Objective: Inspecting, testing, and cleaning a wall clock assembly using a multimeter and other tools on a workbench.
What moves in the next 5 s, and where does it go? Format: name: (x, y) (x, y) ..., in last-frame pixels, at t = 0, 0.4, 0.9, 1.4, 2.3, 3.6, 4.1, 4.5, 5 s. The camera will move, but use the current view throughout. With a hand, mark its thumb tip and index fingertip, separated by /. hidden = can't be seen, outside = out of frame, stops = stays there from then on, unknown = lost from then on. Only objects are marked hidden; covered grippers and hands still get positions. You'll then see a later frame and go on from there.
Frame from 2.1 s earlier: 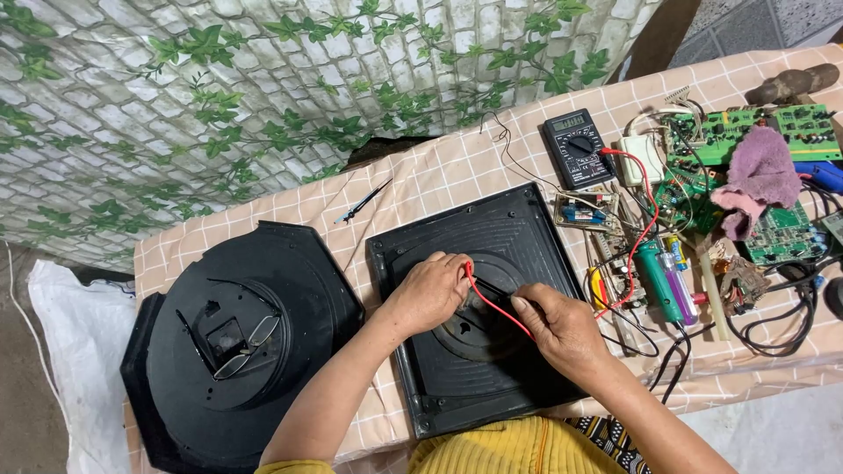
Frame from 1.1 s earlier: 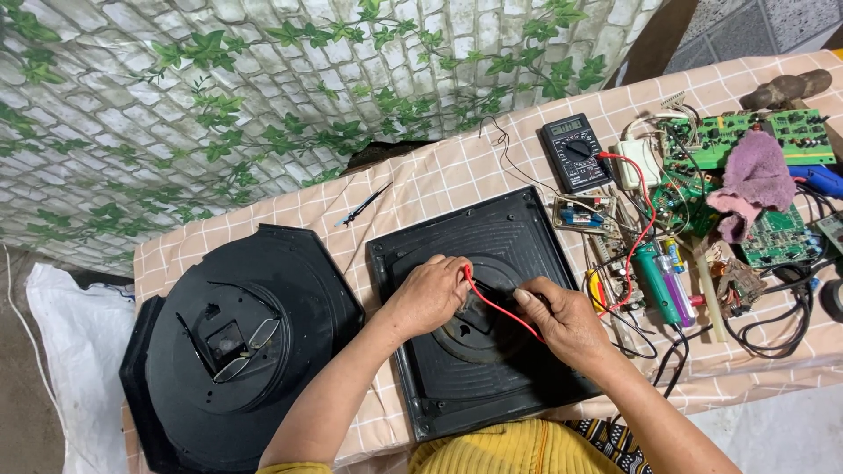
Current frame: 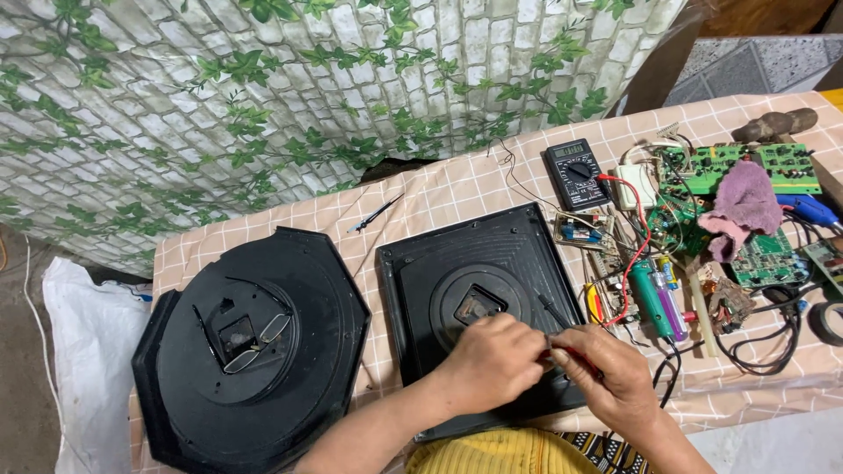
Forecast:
square black wall clock: (482, 313) (482, 313) (486, 318) (446, 313) (460, 317) (477, 313) stops
red multimeter probe: (551, 345) (594, 363) (607, 350) (641, 334) (647, 338) (647, 349) (646, 350) (638, 349) (581, 352)
black multimeter probe: (557, 317) (605, 325) (615, 326) (640, 312) (639, 312) (641, 317) (639, 319) (637, 320) (619, 335)
left hand: (542, 367)/(536, 353) (387, 351)/(381, 326) (407, 356)/(390, 342) (357, 351)/(362, 324) (392, 255)/(395, 252) (470, 322)/(468, 292) (486, 307)/(479, 286) (490, 306)/(480, 287) (476, 336)/(472, 329)
right hand: (557, 358)/(553, 343) (628, 349)/(617, 342) (645, 337)/(629, 330) (672, 327)/(655, 316) (674, 326)/(659, 319) (675, 336)/(665, 329) (672, 337)/(660, 330) (666, 337)/(656, 329) (612, 381)/(609, 365)

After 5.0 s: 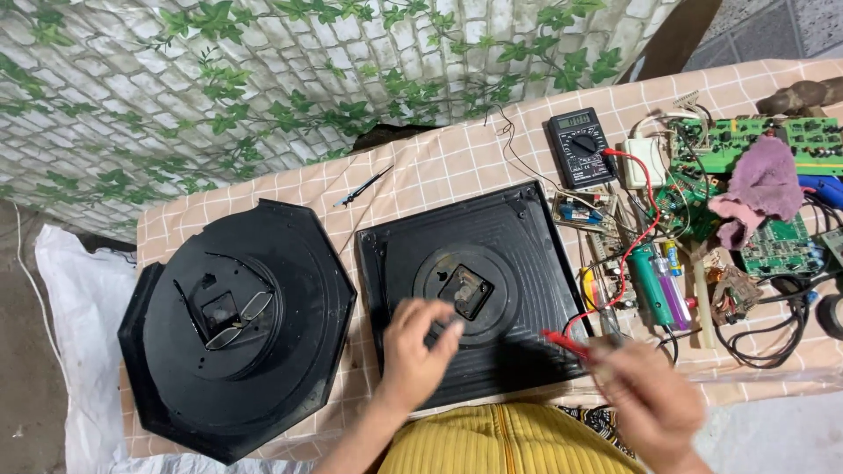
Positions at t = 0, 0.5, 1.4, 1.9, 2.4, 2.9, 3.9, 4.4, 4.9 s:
red multimeter probe: (569, 345) (462, 357) (451, 330) (462, 335) (465, 333) (465, 328) (465, 330) (468, 330) (471, 342)
black multimeter probe: (611, 329) (477, 346) (520, 303) (517, 298) (517, 300) (511, 295) (502, 288) (497, 286) (492, 284)
left hand: (459, 323)/(456, 315) (478, 362)/(462, 351) (451, 333)/(458, 322) (460, 337)/(466, 323) (469, 333)/(467, 323) (468, 333)/(466, 320) (469, 333)/(468, 322) stops
right hand: (600, 377)/(598, 360) (474, 415)/(476, 366) (517, 313)/(508, 298) (511, 305)/(504, 292) (511, 306)/(503, 294) (509, 302)/(504, 286) (502, 308)/(499, 291) (499, 306)/(498, 290) (488, 308)/(491, 288)

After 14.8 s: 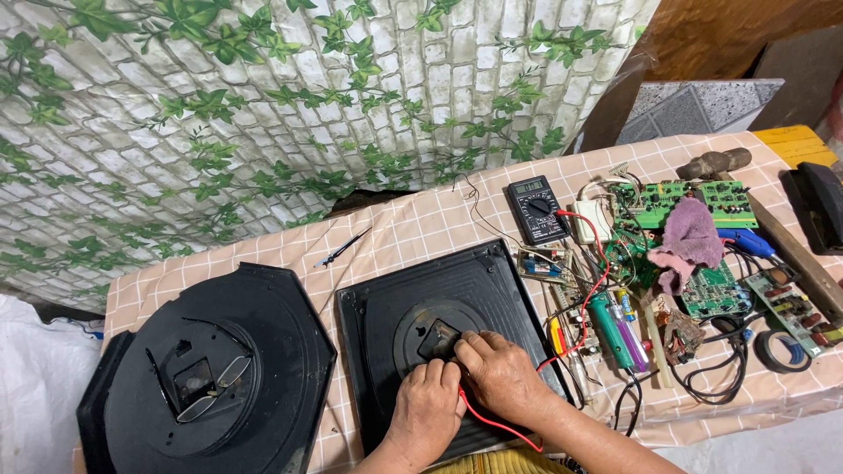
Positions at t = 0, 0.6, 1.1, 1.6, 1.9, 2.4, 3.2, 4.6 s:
square black wall clock: (441, 344) (441, 344) (441, 344) (441, 344) (441, 344) (443, 346) (409, 333) (406, 332)
red multimeter probe: (461, 391) (461, 391) (460, 389) (423, 394) (392, 402) (386, 401) (351, 349) (386, 369)
black multimeter probe: hidden hidden hidden (472, 338) (524, 322) (523, 313) (521, 328) (446, 339)
left hand: (450, 396)/(450, 385) (451, 396)/(450, 384) (452, 395)/(450, 384) (433, 393)/(429, 378) (395, 410)/(393, 406) (388, 419)/(386, 406) (354, 349)/(351, 343) (390, 370)/(388, 357)
right hand: (465, 366)/(461, 348) (466, 367)/(460, 350) (466, 368)/(459, 348) (492, 354)/(484, 342) (541, 303)/(533, 314) (530, 289)/(530, 303) (506, 323)/(503, 335) (441, 348)/(435, 335)

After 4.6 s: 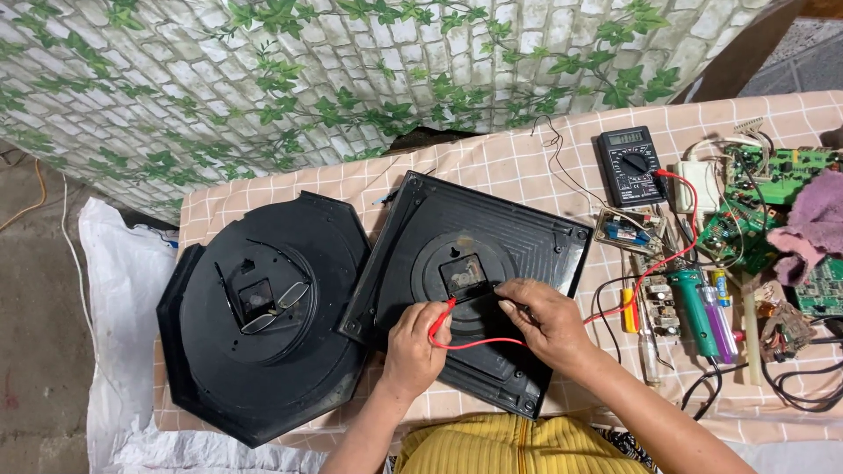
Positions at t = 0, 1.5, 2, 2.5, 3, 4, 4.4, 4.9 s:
red multimeter probe: (441, 319) (454, 321) (454, 321) (458, 319) stops
black multimeter probe: (510, 298) (492, 298) (488, 295) (484, 297) stops
right hand: (503, 307)/(497, 292) (492, 320)/(491, 300) stops

